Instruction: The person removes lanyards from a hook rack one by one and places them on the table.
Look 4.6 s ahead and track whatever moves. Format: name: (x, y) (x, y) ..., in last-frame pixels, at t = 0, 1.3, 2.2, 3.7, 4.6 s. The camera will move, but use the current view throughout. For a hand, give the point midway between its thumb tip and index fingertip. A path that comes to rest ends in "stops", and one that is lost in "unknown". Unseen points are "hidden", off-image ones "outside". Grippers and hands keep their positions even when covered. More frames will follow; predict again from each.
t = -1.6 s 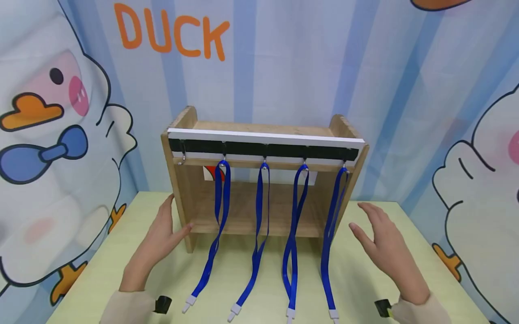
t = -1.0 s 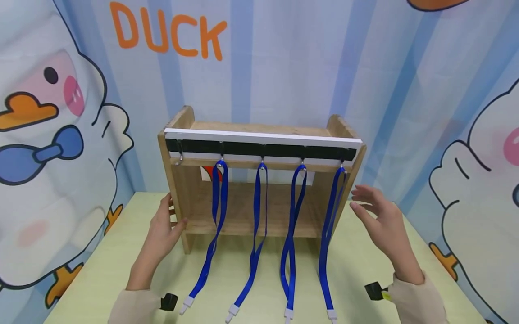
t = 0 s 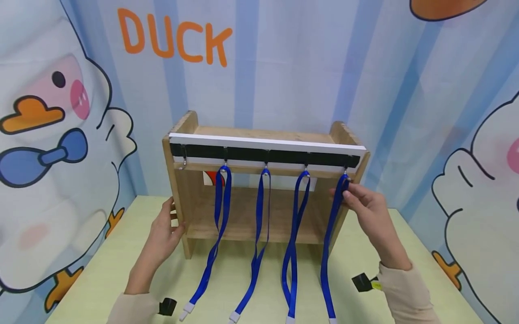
blue lanyard with white clip: (328, 243) (332, 243) (334, 261) (328, 298) (323, 299)
right hand: (332, 187) (332, 189) (334, 218) (324, 273) (315, 272)

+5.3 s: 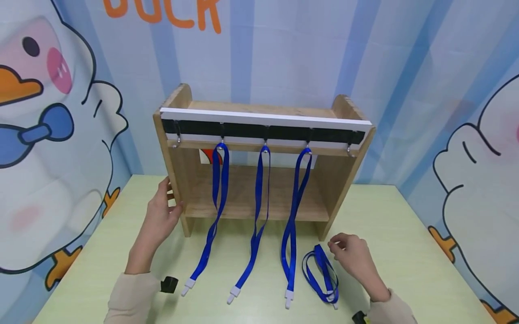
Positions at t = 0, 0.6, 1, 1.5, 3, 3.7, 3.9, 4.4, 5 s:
blue lanyard with white clip: (291, 223) (291, 223) (291, 223) (291, 223) (285, 224) (288, 224) (289, 226) (289, 239) (288, 248)
right hand: (323, 238) (321, 220) (314, 202) (303, 180) (287, 173) (289, 172) (290, 178) (289, 197) (285, 220)

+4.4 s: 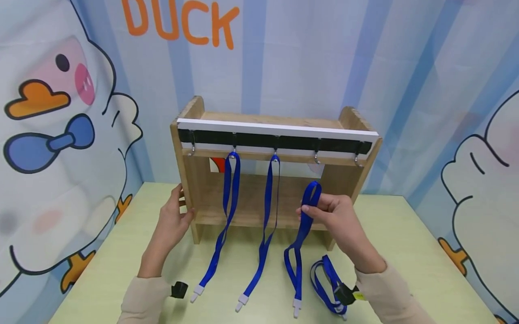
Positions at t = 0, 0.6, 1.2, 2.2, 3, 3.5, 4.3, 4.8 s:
blue lanyard with white clip: (298, 246) (296, 255) (295, 265) (291, 274) (290, 275) stops
right hand: (297, 204) (293, 226) (291, 246) (287, 257) (289, 256) (296, 251) (291, 221) (283, 198)

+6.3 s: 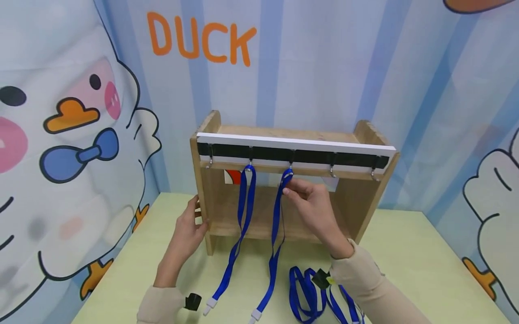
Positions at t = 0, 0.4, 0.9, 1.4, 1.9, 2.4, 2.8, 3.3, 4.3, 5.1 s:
blue lanyard with white clip: (276, 244) (274, 242) (280, 240) (281, 247) (283, 260) (282, 267) (272, 278) (258, 288) stops
right hand: (280, 185) (278, 187) (284, 183) (286, 193) (285, 213) (281, 227) (268, 243) (252, 260) (263, 266) (268, 265)

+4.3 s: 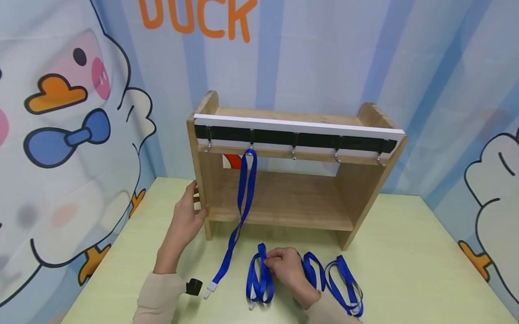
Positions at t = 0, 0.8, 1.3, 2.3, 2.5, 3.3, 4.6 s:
blue lanyard with white clip: (242, 221) (242, 221) (242, 221) (242, 221) (242, 221) (240, 223) (234, 231)
right hand: (263, 252) (268, 251) (266, 236) (264, 179) (262, 174) (249, 165) (229, 176)

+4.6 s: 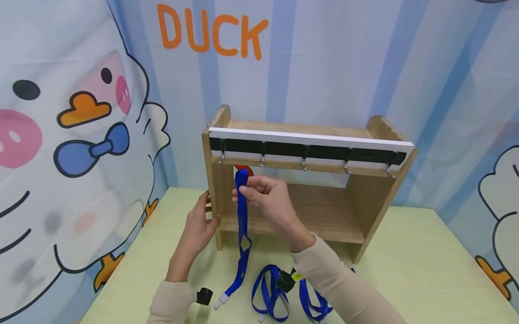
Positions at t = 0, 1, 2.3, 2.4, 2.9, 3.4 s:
blue lanyard with white clip: (244, 239) (230, 261) (229, 280) (229, 280) (230, 279) hidden
right hand: (240, 185) (232, 224) (232, 251) stops

